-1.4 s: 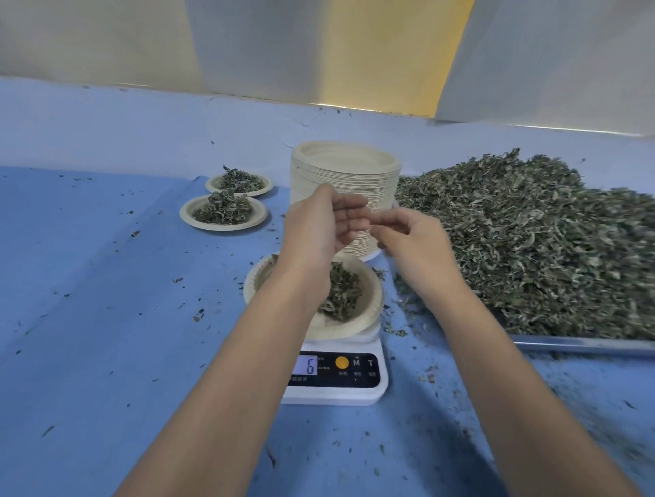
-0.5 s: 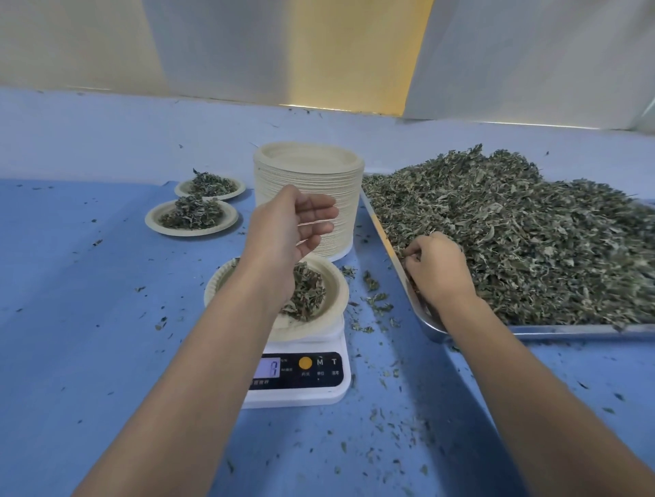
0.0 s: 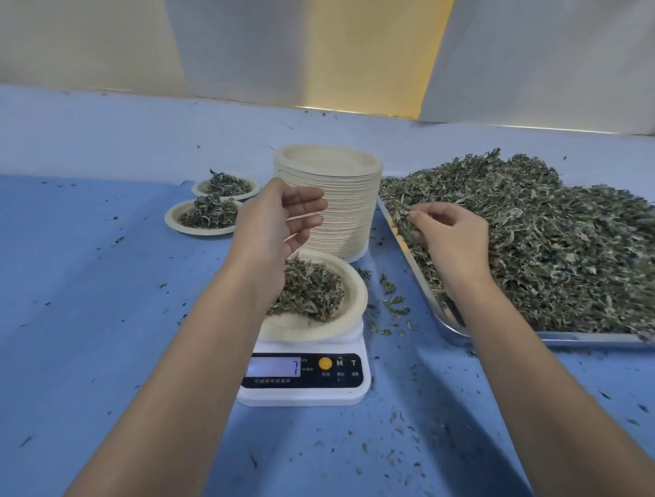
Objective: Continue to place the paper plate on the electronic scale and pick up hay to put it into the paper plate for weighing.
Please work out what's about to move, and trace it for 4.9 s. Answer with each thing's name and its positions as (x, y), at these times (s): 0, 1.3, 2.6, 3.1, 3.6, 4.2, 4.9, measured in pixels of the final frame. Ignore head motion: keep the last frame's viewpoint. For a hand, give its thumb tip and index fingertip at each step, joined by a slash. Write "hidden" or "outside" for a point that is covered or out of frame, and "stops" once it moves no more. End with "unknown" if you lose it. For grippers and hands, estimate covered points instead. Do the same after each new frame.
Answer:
small pinch of hay: (420, 225) (290, 235) (262, 224) (260, 225) (321, 222) hidden hidden
left hand: (293, 194)/(324, 194) (284, 210)/(299, 197) (267, 208)/(269, 190) (269, 211)/(269, 196) (323, 204)/(330, 189) (444, 201)/(458, 225) (382, 219)/(399, 208)
right hand: (412, 210)/(408, 207) (301, 227)/(280, 210) (301, 230)/(299, 225) (305, 229)/(301, 222) (349, 204)/(331, 197) (508, 223)/(499, 211) (424, 223)/(410, 206)

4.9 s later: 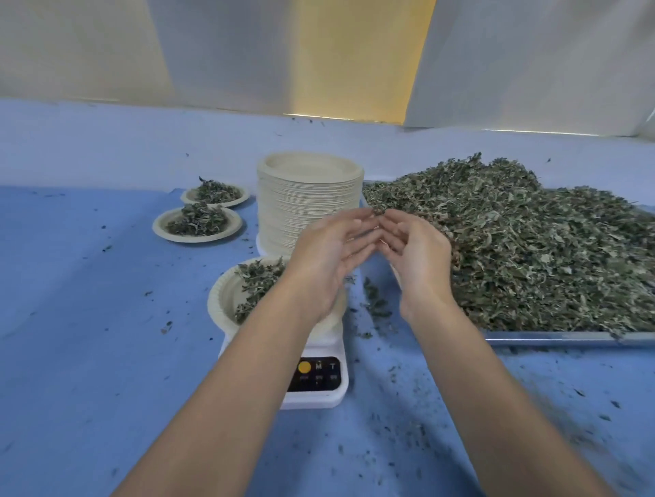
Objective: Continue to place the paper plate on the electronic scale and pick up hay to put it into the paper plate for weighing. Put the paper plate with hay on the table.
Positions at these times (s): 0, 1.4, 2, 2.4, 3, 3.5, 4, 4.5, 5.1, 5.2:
paper plate filled with hay: (274, 297) (268, 291) (156, 264) (152, 279) (160, 270) (153, 273) stops
beige paper plate: (310, 168) (310, 168) (310, 168) (310, 168) (310, 168) (310, 168) (300, 163) (302, 163) (298, 133) (280, 133)
left hand: (358, 225)/(374, 213) (217, 269)/(224, 248) (93, 284)/(75, 273) (103, 261)/(67, 279) (121, 250)/(97, 260) (162, 250)/(169, 234) (188, 195)/(202, 179) (199, 202)/(213, 185) (212, 202)/(226, 190) (214, 195)/(226, 188)
right hand: (400, 228)/(385, 211) (327, 245)/(311, 233) (268, 234)/(257, 220) (270, 238)/(254, 225) (268, 241)/(248, 230) (273, 221)/(255, 218) (294, 167)/(287, 158) (308, 175)/(299, 177) (290, 160)/(283, 147) (277, 178)/(270, 161)

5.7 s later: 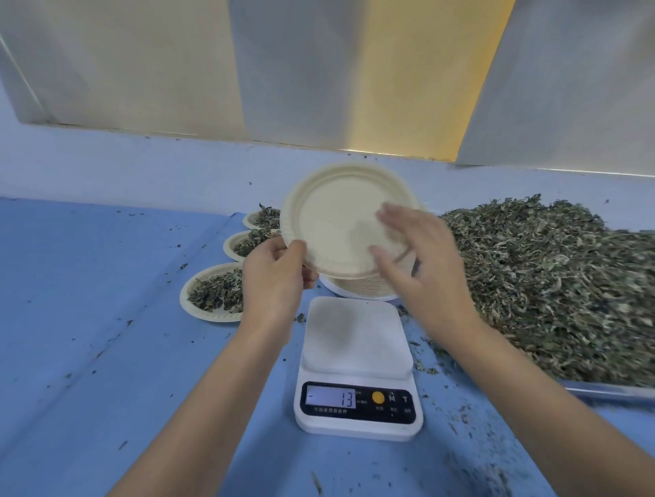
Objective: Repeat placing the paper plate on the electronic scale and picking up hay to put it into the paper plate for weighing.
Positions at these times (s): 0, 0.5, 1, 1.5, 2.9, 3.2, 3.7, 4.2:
beige paper plate: (350, 219) (362, 306) (355, 325) stops
left hand: (298, 243)/(307, 250) (290, 285)/(308, 284) (280, 295)/(303, 304) (272, 291)/(288, 300) (430, 252)/(461, 258) (424, 250)/(452, 256) (422, 255)/(450, 259) (418, 256)/(446, 260)
right hand: (371, 244)/(374, 212) (422, 283)/(422, 290) (424, 299)/(405, 314) (433, 303)/(417, 304) (473, 293)/(475, 256) (473, 280)/(469, 279) (471, 283)/(469, 268) (465, 294)/(469, 285)

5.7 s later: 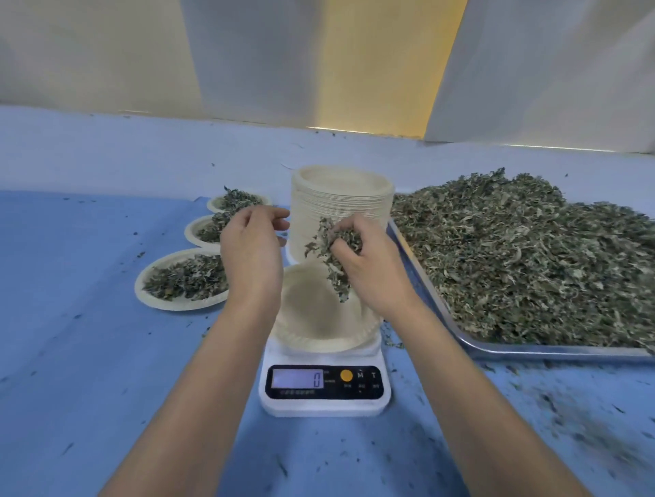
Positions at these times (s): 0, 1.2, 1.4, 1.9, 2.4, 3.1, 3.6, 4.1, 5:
handful of hay: (335, 253) (323, 281) (329, 273) (326, 278) (321, 287) (320, 298) stops
left hand: (266, 214)/(288, 210) (271, 222)/(289, 217) (269, 221)/(288, 217) (267, 224)/(287, 221) (269, 226)/(286, 221) (265, 230)/(288, 225) (263, 231)/(286, 226) (264, 233)/(287, 228) (289, 233)/(314, 229)
right hand: (335, 239)/(329, 237) (331, 248)/(311, 230) (343, 232)/(329, 218) (341, 241)/(323, 229) (330, 249)/(309, 237) (341, 242)/(320, 227) (336, 231)/(314, 224) (333, 236)/(310, 230) (352, 243)/(335, 219)

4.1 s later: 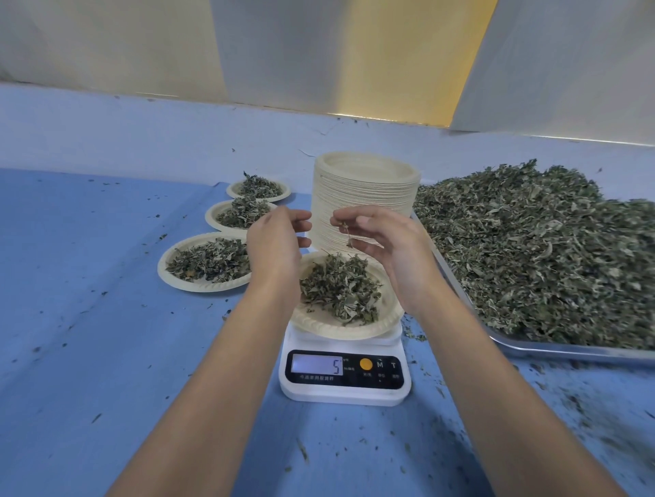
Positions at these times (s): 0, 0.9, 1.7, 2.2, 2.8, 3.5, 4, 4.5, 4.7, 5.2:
clump of hay: hidden hidden hidden hidden hidden (462, 285) (487, 271) (377, 213) (351, 232) (346, 233)
left hand: (288, 218)/(311, 213) (313, 218)/(339, 215) (417, 216)/(446, 217) (410, 217)/(440, 218) (413, 217)/(438, 217) (407, 221)/(432, 220) (393, 214)/(416, 213) (322, 182)/(330, 181) (324, 179)/(341, 187) (322, 207)/(339, 199)
right hand: (358, 223)/(336, 215) (377, 231)/(360, 205) (470, 314)/(488, 293) (457, 283)/(461, 251) (462, 284)/(447, 282) (473, 285)/(463, 291) (482, 253)/(480, 242) (381, 207)/(376, 192) (349, 227)/(336, 210) (333, 238)/(327, 209)

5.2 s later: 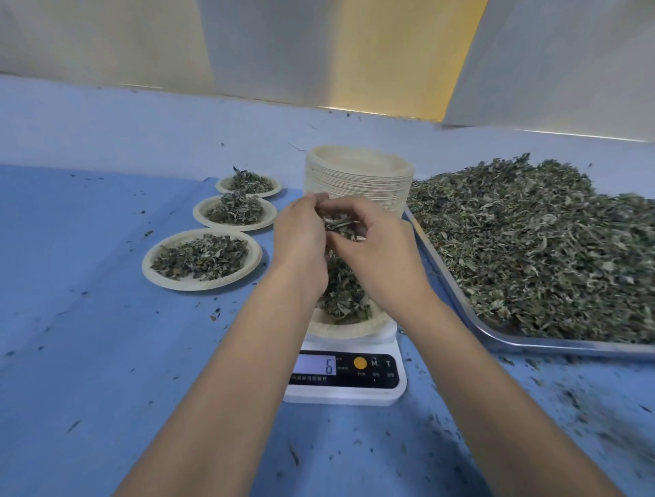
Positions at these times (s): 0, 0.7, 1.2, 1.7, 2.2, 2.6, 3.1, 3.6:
clump of hay: (339, 227) (336, 229) (328, 222) (305, 214) (304, 215) (303, 217) (304, 218) (310, 221)
left hand: (313, 201)/(331, 193) (320, 211)/(331, 195) (312, 216)/(324, 195) (291, 209)/(301, 188) (292, 211)/(305, 192) (292, 213)/(304, 194) (295, 214)/(307, 194) (300, 215)/(312, 196)
right hand: (325, 232)/(319, 203) (329, 231)/(321, 211) (328, 227)/(326, 217) (334, 224)/(341, 218) (331, 214)/(339, 237) (326, 218)/(329, 237) (334, 212)/(333, 225) (335, 226)/(326, 219)

